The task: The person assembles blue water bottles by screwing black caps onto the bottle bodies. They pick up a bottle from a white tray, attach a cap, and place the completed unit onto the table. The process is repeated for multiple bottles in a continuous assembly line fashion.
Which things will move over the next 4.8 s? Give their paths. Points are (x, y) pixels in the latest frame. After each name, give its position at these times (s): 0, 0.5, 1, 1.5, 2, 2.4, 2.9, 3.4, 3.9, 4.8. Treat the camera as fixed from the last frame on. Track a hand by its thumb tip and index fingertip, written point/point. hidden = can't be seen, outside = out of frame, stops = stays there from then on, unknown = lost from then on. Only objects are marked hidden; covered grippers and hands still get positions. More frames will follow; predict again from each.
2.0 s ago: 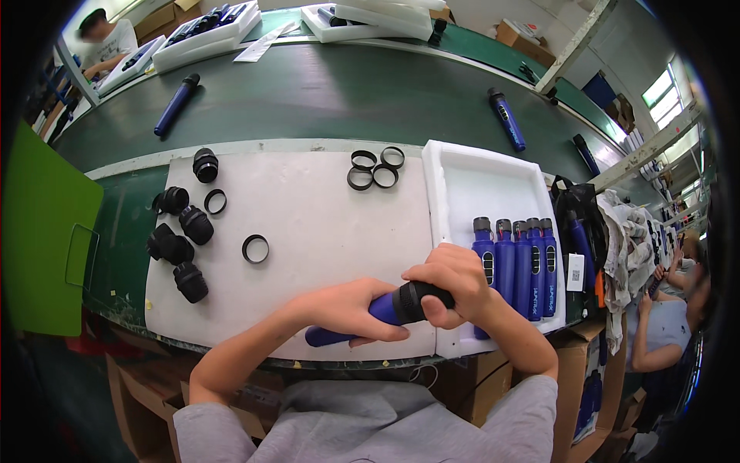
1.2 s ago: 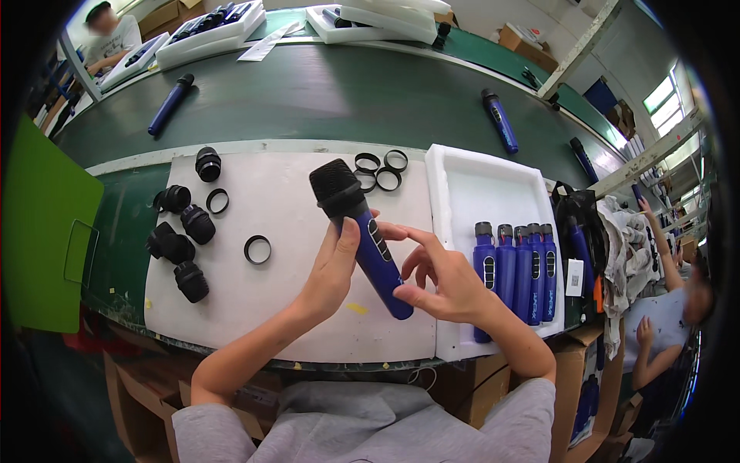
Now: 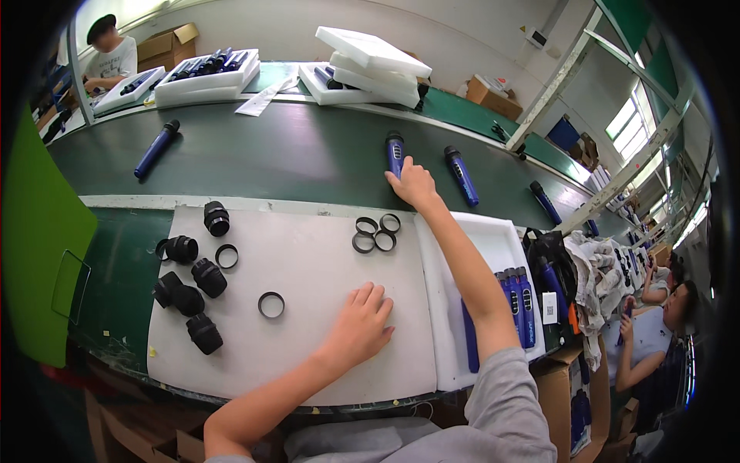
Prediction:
blue microphone with black head: (395, 157) (353, 162) stops
blue microphone body: (471, 330) (473, 322) (398, 358) (344, 337) (348, 325) (353, 319) (368, 323) (383, 320) (390, 324) (395, 323)
black mesh microphone cap: (205, 333) (205, 333) (205, 333) (205, 333) (201, 338) (243, 345) (420, 261) (415, 307) (415, 307) (432, 276)
black plastic ring: (271, 304) (271, 304) (271, 304) (271, 304) hidden hidden hidden (451, 265) (398, 305) (396, 303)
left hand: (387, 328)/(387, 302) (385, 330)/(387, 301) (387, 300)/(420, 300) (350, 257)/(365, 275) (391, 275)/(383, 292) (381, 275)/(382, 288) (372, 277)/(389, 289) (383, 305)/(384, 308) (394, 324)/(390, 312) (397, 305)/(398, 307)
right hand: (388, 174)/(407, 167) (457, 282)/(476, 277) (406, 262)/(415, 249) (279, 272)/(272, 249) (230, 340)/(218, 312) (271, 365)/(252, 312) (422, 266)/(418, 268) (447, 251)/(437, 233) (424, 289)/(409, 252) (437, 267)/(421, 264)

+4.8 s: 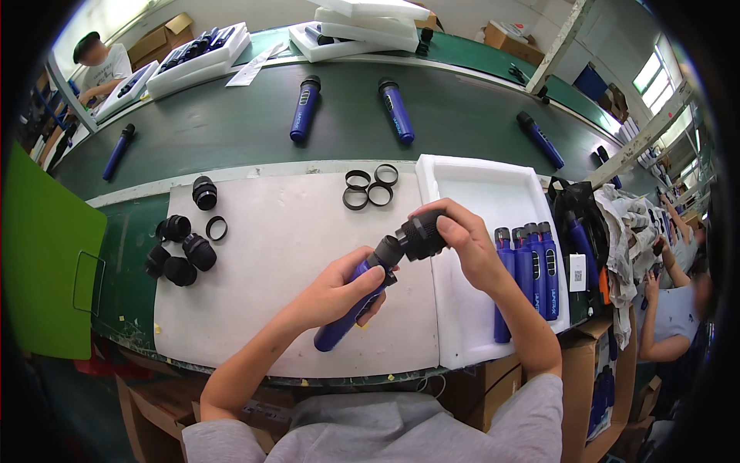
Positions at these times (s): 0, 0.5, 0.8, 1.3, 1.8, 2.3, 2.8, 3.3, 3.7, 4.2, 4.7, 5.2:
blue microphone body: (357, 296) (356, 309) (353, 304) (361, 288) (365, 293) (340, 292) stops
black mesh microphone cap: (423, 235) (406, 265) (394, 259) (390, 262) (393, 268) (390, 260) (389, 264) (389, 265) (390, 266) (392, 270) (394, 269) (392, 264)
left hand: (384, 270)/(393, 270) (397, 296)/(392, 289) (395, 288)/(384, 283) (397, 296)/(377, 270) (394, 299)/(373, 275) (389, 293)/(368, 267) (386, 290)/(367, 264) (386, 291)/(366, 263) (384, 292)/(364, 265) (385, 294)/(366, 265) stops
right hand: (433, 223)/(417, 220) (410, 248)/(395, 252) (409, 246)/(392, 238) (402, 251)/(392, 251) (403, 259)/(400, 245) (415, 267)/(399, 232) (408, 269)/(396, 243) (405, 260)/(400, 250) (401, 260)/(404, 263) (398, 259)/(413, 264) (406, 279)/(398, 252) (401, 278)/(393, 246)

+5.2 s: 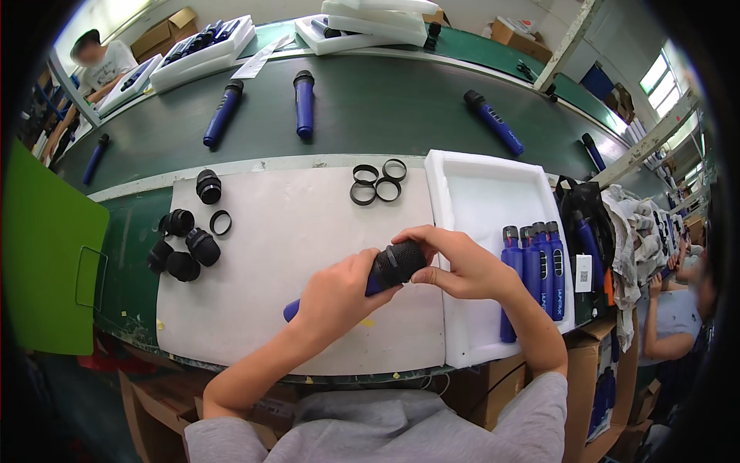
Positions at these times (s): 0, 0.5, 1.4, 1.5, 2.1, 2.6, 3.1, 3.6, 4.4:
left hand: (394, 287)/(375, 258) (394, 286)/(377, 258) (391, 284)/(374, 257) (390, 284)/(374, 257) (396, 292)/(379, 262) (397, 296)/(379, 270) (392, 296)/(374, 269) (388, 291)/(373, 265) (379, 290)/(365, 261)
right hand: (408, 276)/(401, 243) (404, 279)/(401, 245) (402, 275)/(398, 248) (401, 274)/(399, 249) (401, 278)/(410, 258) (413, 288)/(403, 255) (405, 268)/(394, 246) (408, 286)/(402, 255) (399, 286)/(398, 258)

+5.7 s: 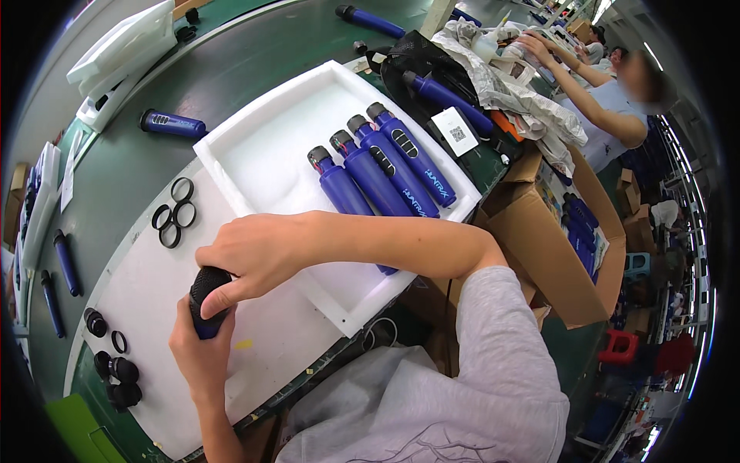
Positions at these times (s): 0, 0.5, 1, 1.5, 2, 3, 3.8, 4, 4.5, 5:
blue microphone body: (207, 326) (210, 330) (224, 327) (235, 354) (244, 365) (237, 338) (240, 329) (225, 373) (227, 362) (233, 362)
black mesh microphone cap: (212, 289) (215, 293) (225, 294) (237, 319) (237, 319) (235, 290) (237, 291) (235, 319) stops
left hand: (228, 306)/(200, 298) (232, 309)/(208, 307) (248, 308)/(220, 298) (270, 359)/(263, 345) (266, 366)/(263, 352) (266, 325)/(258, 321) (267, 317)/(250, 313) (233, 371)/(257, 357) (258, 353)/(255, 347) (259, 363)/(256, 338)
right hand: (215, 316)/(232, 273) (217, 322)/(233, 282) (208, 290)/(239, 279) (226, 321)/(227, 299) (220, 320)/(233, 299) (217, 269)/(233, 269) (220, 277)/(237, 273) (219, 320)/(224, 298) (221, 296)/(236, 285) (220, 313)/(226, 293)

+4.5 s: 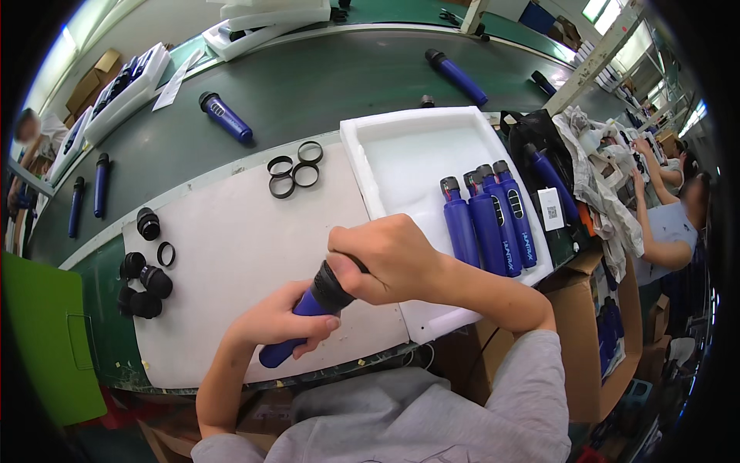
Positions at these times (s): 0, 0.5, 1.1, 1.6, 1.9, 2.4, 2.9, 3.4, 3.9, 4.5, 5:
blue microphone body: (298, 322) (305, 324) (315, 332) (311, 363) (315, 355) (244, 261) (147, 276) (240, 95) (260, 97) (196, 120) (196, 120)
black mesh microphone cap: (338, 281) (348, 281) (346, 288) (346, 314) (349, 301) (178, 217) (77, 230) (229, 70) (256, 62) (192, 82) (192, 82)
blue microphone body: (460, 231) (460, 231) (460, 231) (460, 231) (460, 231) (460, 231) (460, 231) (460, 231) (460, 231) (464, 239) (304, 289)
left hand: (339, 326)/(330, 319) (329, 335)/(332, 312) (343, 328)/(332, 329) (326, 362)/(341, 361) (348, 350)/(342, 347) (257, 243)/(276, 201) (314, 257)/(303, 210) (331, 251)/(319, 230) (328, 251)/(322, 232) (328, 249)/(322, 230) (282, 229)/(335, 249)
right hand: (335, 260)/(348, 258) (328, 276)/(339, 260) (324, 293)/(332, 276) (331, 326)/(325, 306) (331, 302)/(327, 294) (315, 274)/(317, 213) (343, 241)/(341, 183) (301, 104)/(316, 80) (308, 100)/(325, 95) (441, 194)/(464, 182) (302, 240)/(322, 228)

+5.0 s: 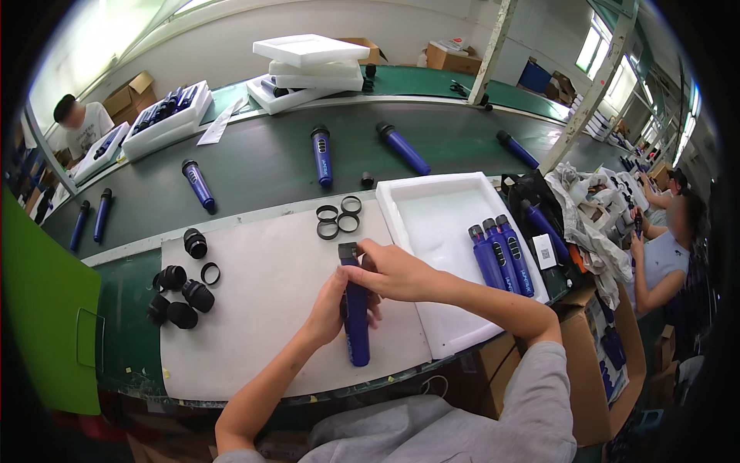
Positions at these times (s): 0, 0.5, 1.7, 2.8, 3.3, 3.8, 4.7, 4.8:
blue microphone body: (354, 306) (337, 304) (352, 295) (328, 304) (329, 305) (332, 303) (331, 309) (331, 309)
black plastic ring: (348, 222) (348, 222) (357, 290) hidden (353, 288) (351, 292) hidden hidden
black mesh microphone cap: (198, 295) (198, 295) (198, 295) (193, 292) (379, 241) (372, 273) (371, 279) (371, 280)
left hand: (334, 261)/(371, 284) (335, 258)/(352, 276) (374, 304)/(348, 280) (373, 306)/(353, 287) (366, 303)/(346, 289) (369, 304)/(352, 277) stops
right hand: (349, 271)/(361, 266) (339, 255)/(346, 273) (362, 295)/(352, 269) (205, 313)/(190, 286) (382, 228)/(382, 230) (383, 261)/(367, 261) (377, 264)/(370, 270) (376, 265)/(371, 270)

